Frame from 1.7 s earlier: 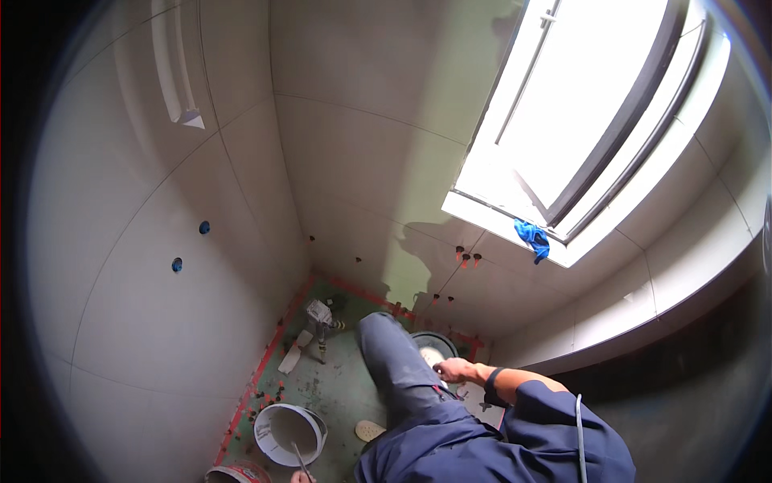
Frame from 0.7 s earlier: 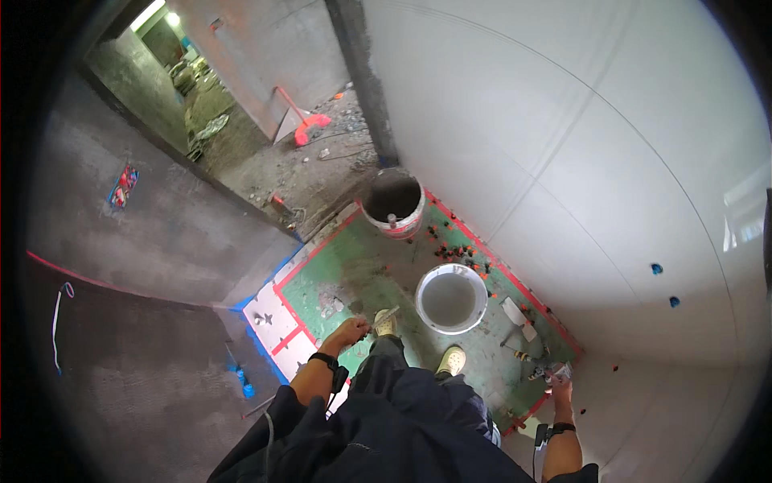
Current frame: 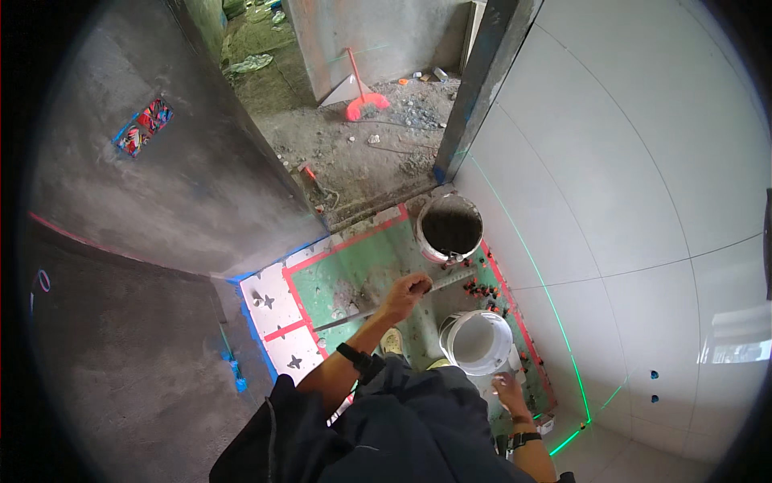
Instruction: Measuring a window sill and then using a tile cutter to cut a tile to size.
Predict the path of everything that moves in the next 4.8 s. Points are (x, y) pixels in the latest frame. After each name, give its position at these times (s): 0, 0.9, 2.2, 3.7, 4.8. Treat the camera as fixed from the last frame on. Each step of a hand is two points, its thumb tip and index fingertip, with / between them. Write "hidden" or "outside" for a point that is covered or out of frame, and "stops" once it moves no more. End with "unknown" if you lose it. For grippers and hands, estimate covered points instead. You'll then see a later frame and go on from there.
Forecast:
long steel ruler: (393, 307) (476, 312) (431, 319) hidden (529, 358)
left hand: (428, 285)/(429, 287) (480, 301)/(481, 305) (449, 317)/(443, 321) (482, 356)/(475, 359) (532, 362)/(522, 360)
right hand: (493, 382)/(495, 379) (493, 400)/(495, 394) (395, 454)/(393, 454) (542, 423)/(533, 426) (541, 425)/(532, 425)

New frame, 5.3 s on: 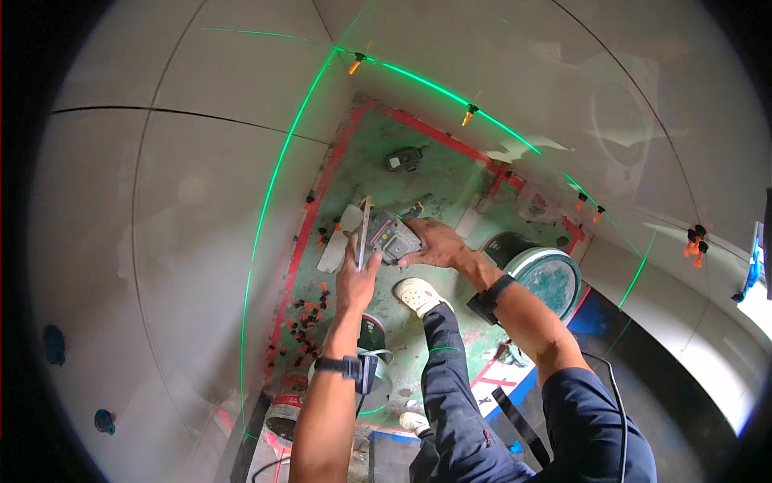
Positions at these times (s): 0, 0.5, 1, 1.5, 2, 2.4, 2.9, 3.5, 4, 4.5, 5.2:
long steel ruler: (363, 238) (360, 226) (371, 225) (348, 368) outside outside outside outside outside outside outside
left hand: (379, 253)/(356, 240) (376, 245)/(362, 230) (376, 246)/(363, 229) (352, 374)/(345, 361) outside outside outside outside outside outside outside
right hand: (402, 268)/(406, 222) (400, 270)/(404, 221) (400, 271)/(399, 214) (411, 405)/(410, 352) outside outside outside outside outside outside outside

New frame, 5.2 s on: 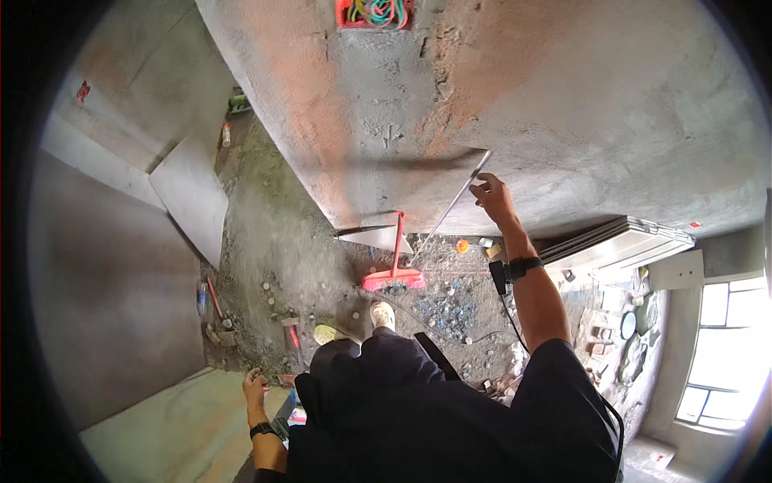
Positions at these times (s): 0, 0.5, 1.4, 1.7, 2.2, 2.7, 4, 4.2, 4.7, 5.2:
long steel ruler: (457, 198) (459, 201) (443, 209) (438, 219) (428, 200) (428, 200) hidden hidden hidden hidden
left hand: (261, 377)/(258, 368) (269, 395)/(269, 390) (265, 405)/(261, 396) (273, 402)/(269, 392) (256, 390)/(258, 389) (211, 263)/(213, 256) (235, 81)/(239, 80) (249, 59)/(252, 60) (272, 17)/(268, 20) (280, 10)/(278, 12)
right hand: (471, 188)/(475, 179) (472, 208)/(482, 193) (467, 184)/(469, 188) (467, 187)/(470, 189) (458, 263)/(462, 261) (319, 252)/(323, 244) (314, 102)/(317, 107) (310, 63)/(315, 70) (349, 31)/(351, 35) outside/(359, 2)

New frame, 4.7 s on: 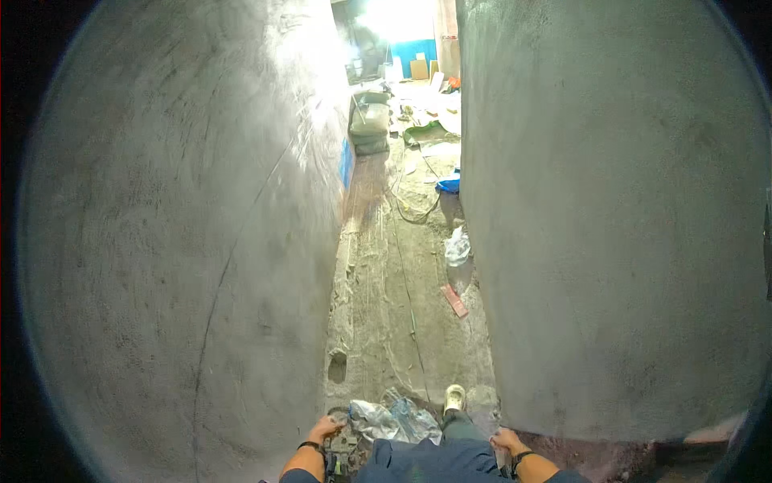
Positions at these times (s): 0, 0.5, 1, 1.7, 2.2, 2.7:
left hand: (346, 426)/(341, 431) (335, 357)/(333, 361) (336, 245)/(336, 248) (338, 184)/(338, 186) (376, 128)/(376, 131) (373, 127)/(373, 129)
right hand: (490, 437)/(493, 440) (475, 341)/(476, 343) (428, 280)/(432, 284) (426, 150)/(428, 154) (421, 163)/(420, 168) (432, 137)/(433, 140)

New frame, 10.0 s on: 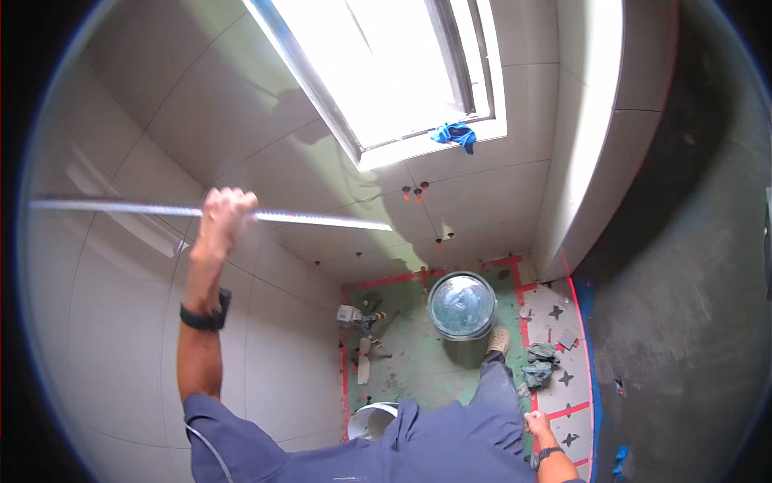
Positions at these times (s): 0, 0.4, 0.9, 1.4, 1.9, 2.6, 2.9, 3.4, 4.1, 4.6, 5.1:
long steel ruler: (214, 214) (244, 86) (267, 74) (278, 66) (275, 73) (273, 81) (274, 80) (279, 77) (279, 79) (279, 79) (276, 90)
left hand: (253, 220)/(249, 210) (264, 106)/(272, 95) (281, 95)/(290, 89) (285, 89)/(294, 83) (285, 91)/(292, 88) (282, 94)/(286, 93) (284, 94)/(288, 92) (287, 92)/(292, 91) (286, 93)/(290, 92) (287, 93)/(290, 92) (282, 103)/(292, 99)
right hand: (527, 416)/(528, 421) (546, 312)/(544, 317) (533, 343)/(533, 348) (529, 322)/(529, 326) (529, 326)/(528, 331) (527, 324)/(527, 329) (523, 322)/(523, 327) (524, 322)/(523, 326) (523, 319)/(523, 324) (523, 321)/(523, 325) (531, 322)/(531, 326)

